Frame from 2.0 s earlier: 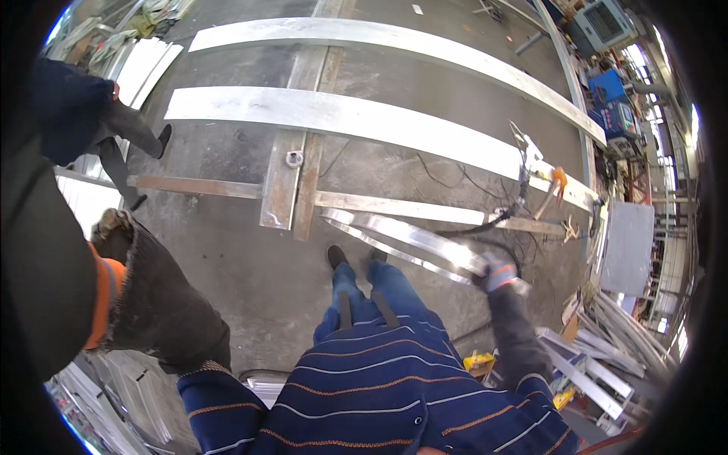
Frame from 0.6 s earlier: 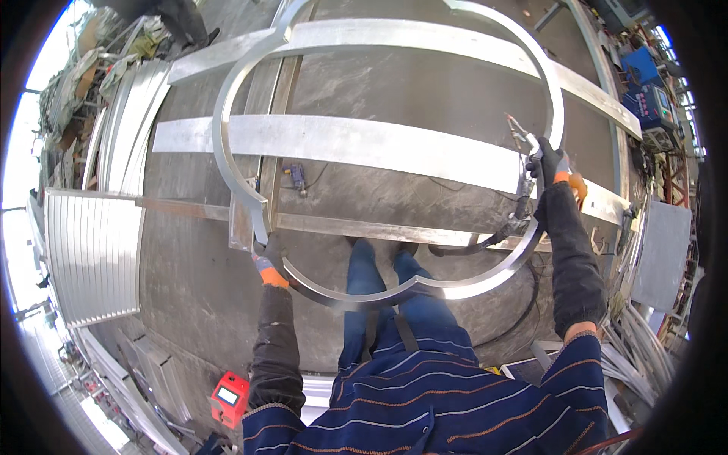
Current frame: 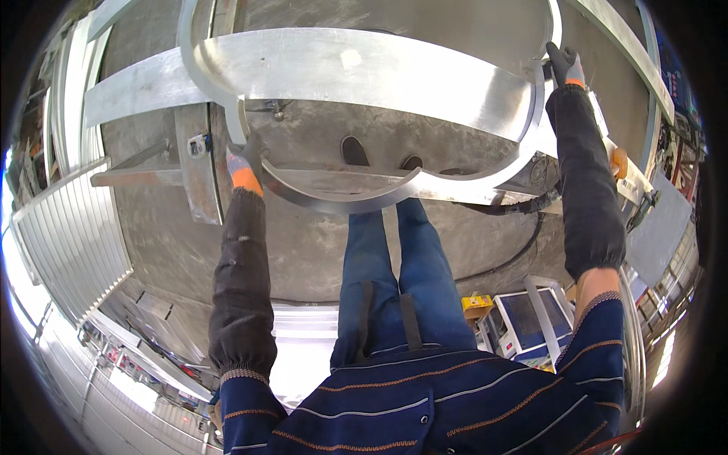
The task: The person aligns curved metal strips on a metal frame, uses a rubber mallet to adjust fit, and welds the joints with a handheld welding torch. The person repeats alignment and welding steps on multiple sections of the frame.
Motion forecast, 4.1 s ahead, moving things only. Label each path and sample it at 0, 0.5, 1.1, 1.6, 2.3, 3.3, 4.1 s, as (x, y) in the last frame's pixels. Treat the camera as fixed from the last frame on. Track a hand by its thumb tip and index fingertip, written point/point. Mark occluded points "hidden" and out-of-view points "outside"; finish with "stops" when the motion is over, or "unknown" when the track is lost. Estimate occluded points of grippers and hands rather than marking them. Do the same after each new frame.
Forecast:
scalloped metal ring frame: (375, 68) (367, 61) (367, 61) (367, 61) (363, 89) (352, 88) (395, 99)
right hand: (545, 37)/(561, 42) (372, 140)/(370, 104) (377, 152)/(380, 134) (568, 137)/(571, 110) (485, 187)/(466, 187) (488, 190)/(468, 189) (478, 190)/(459, 187)

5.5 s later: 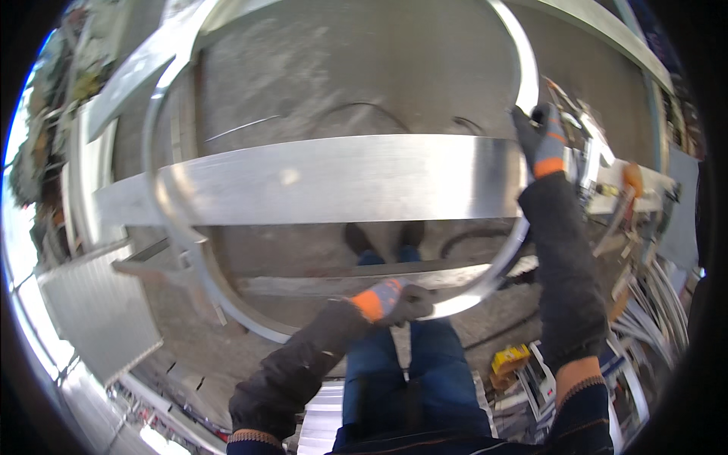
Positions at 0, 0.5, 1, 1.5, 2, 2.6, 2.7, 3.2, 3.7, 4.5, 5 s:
scalloped metal ring frame: (339, 154) (255, 179) (416, 214) (403, 213) (388, 206) (387, 218) (387, 227) (324, 289) (326, 280) (301, 284) (328, 294)
orange rubber mallet: (630, 184) (630, 184) (630, 184) (630, 184) (630, 184) (630, 184) (630, 184) (630, 184) (630, 184) (627, 189) (637, 255)
left hand: (431, 310)/(425, 312) (433, 357)/(426, 348) (390, 283)/(372, 277) (388, 283)/(385, 287) (391, 257)/(390, 266) (388, 269)/(391, 270) (388, 283)/(390, 283) (338, 324)/(340, 324) (343, 313)/(347, 312) (321, 305)/(326, 308) (342, 308)/(346, 311)
right hand: (510, 109)/(530, 112) (505, 117)/(510, 117) outside/(459, 7) (420, 27)/(410, 23) (415, 22)/(406, 45) (391, 51)/(414, 94) (389, 87)/(411, 124) (281, 264)/(293, 251) (298, 291)/(305, 275) (603, 249)/(611, 246) (591, 288)/(590, 271)

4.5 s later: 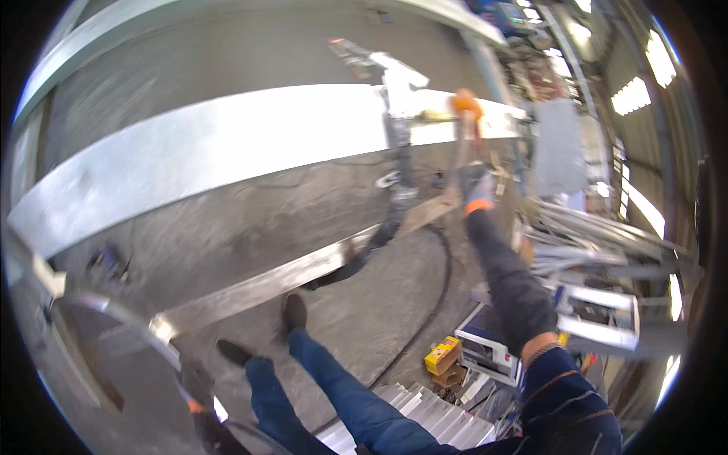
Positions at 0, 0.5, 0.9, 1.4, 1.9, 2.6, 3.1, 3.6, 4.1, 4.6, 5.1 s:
scalloped metal ring frame: (154, 339) (171, 340) (173, 325) (175, 314) (160, 294) (166, 333) (165, 335) (148, 307) (160, 337) stops
orange rubber mallet: (465, 114) (500, 135) (220, 303) (216, 309) (190, 333) (232, 324) (230, 332) (169, 351) (223, 307) (265, 125) (308, 238)
left hand: (182, 359)/(188, 362) (190, 348)/(197, 352) (191, 342)/(196, 343) (192, 340)/(196, 331) (191, 341)/(188, 329) (183, 345)/(188, 348) (187, 344)/(190, 348) (182, 341)/(182, 337) (184, 343)/(185, 343) (182, 340)/(186, 344) (161, 338)/(181, 338)
right hand: (469, 185)/(477, 178) (467, 205)/(458, 194) (245, 341)/(244, 332) (210, 349)/(209, 334) (205, 355)/(185, 341) (244, 355)/(243, 341) (243, 362)/(239, 348) (212, 362)/(203, 348) (244, 337)/(243, 320) (255, 152)/(261, 127) (203, 387)/(205, 387)

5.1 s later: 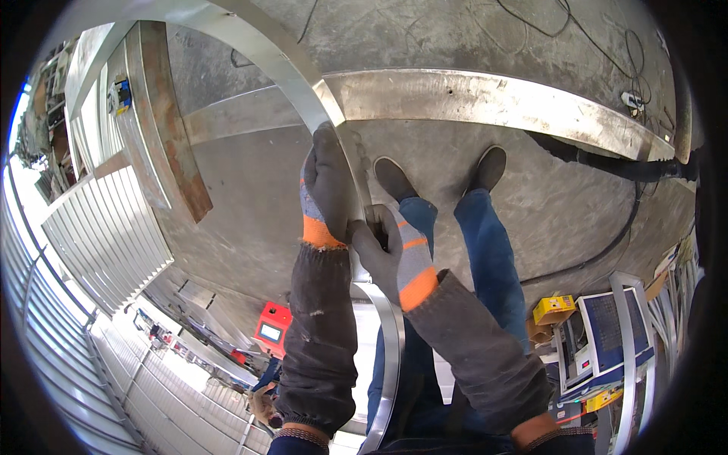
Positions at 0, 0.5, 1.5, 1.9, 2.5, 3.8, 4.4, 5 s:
scalloped metal ring frame: (323, 123) (338, 154) (340, 144) (342, 145) (345, 137) (341, 106) (363, 108) (358, 115)
orange rubber mallet: (682, 108) (682, 108) (682, 108) (682, 108) (682, 108) hidden (416, 55) (424, 64)
left hand: (322, 127)/(357, 138) (349, 169)/(363, 161) (351, 169)/(362, 163) (353, 168)/(362, 168) (360, 163)/(366, 161) (364, 142)/(376, 151) (376, 125)/(383, 134) (376, 123)/(380, 134)
right hand: (356, 230)/(357, 230) (354, 229)/(349, 225) (365, 196)/(369, 193) (367, 195)/(376, 196) (370, 192)/(384, 194) unknown

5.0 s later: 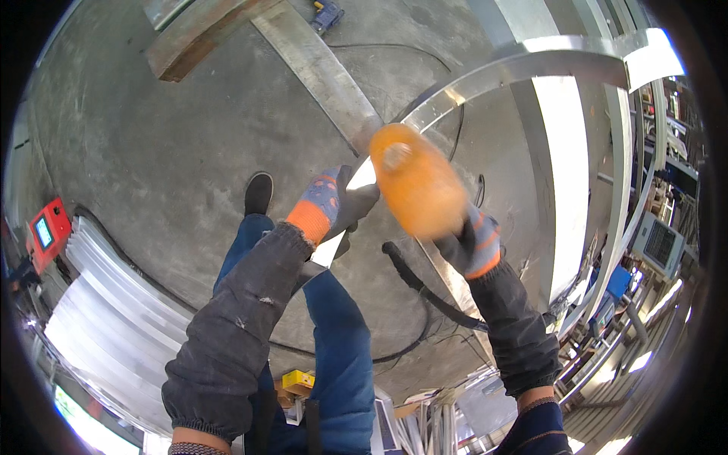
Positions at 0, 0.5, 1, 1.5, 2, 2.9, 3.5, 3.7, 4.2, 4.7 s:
scalloped metal ring frame: (366, 171) (372, 161) (365, 153) (366, 155) (376, 158) (359, 170) (339, 175) (338, 173) (347, 171) (362, 154)
orange rubber mallet: (419, 185) (465, 213) (436, 234) (449, 218) (492, 226) (469, 180) (418, 229) (415, 230) (412, 230) (352, 263)
left hand: (380, 191)/(359, 191) (368, 176)/(359, 192) (361, 160)/(358, 192) (363, 192)/(355, 197) (377, 192)/(361, 191) (353, 211)/(347, 218) (328, 194)/(334, 223) (331, 195)/(334, 221) (353, 197)/(344, 206) (328, 222)/(338, 213)
right hand: (424, 237)/(438, 215) (450, 258)/(445, 261) (408, 273)/(408, 268) (428, 259)/(434, 244) (433, 208)/(437, 176) (459, 237)/(458, 222) (398, 275)/(394, 274) (396, 271)/(394, 270) (390, 272)/(389, 267) (401, 275)/(415, 251)

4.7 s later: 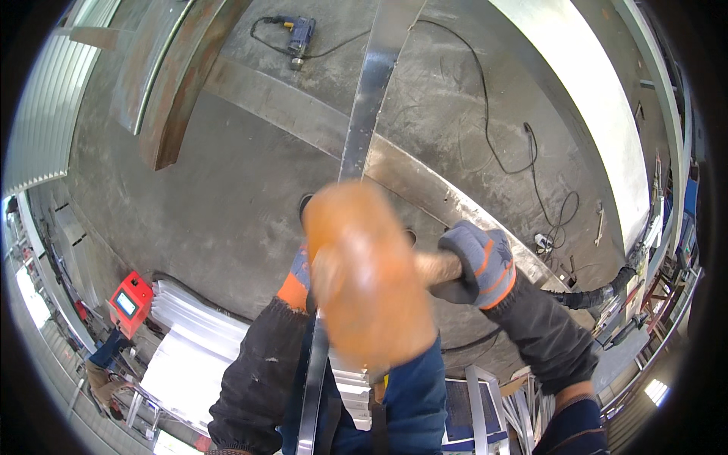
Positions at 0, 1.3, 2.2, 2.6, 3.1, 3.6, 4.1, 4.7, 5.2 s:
scalloped metal ring frame: (354, 159) (340, 179) (340, 171) (333, 173) (330, 181) (328, 183) (297, 159) (306, 147) (299, 147)
orange rubber mallet: (370, 273) (451, 202) (404, 238) (465, 229) (461, 229) (462, 227) (543, 283) (644, 271) (655, 278)
left hand: (339, 238)/(351, 225) (349, 196)/(356, 204) (348, 198)/(352, 200) (324, 179)/(352, 202) (360, 205)/(354, 211) (356, 212)/(351, 215) (324, 192)/(315, 197) (332, 185)/(321, 193) (322, 191)/(316, 188)
right hand: (427, 273)/(434, 244) (445, 263)/(450, 248) (440, 281)/(456, 259) (445, 279)/(447, 272) (438, 280)/(439, 273) (438, 275)/(436, 271) (487, 318)/(495, 300) (626, 280)/(626, 286) (641, 248)/(638, 242)

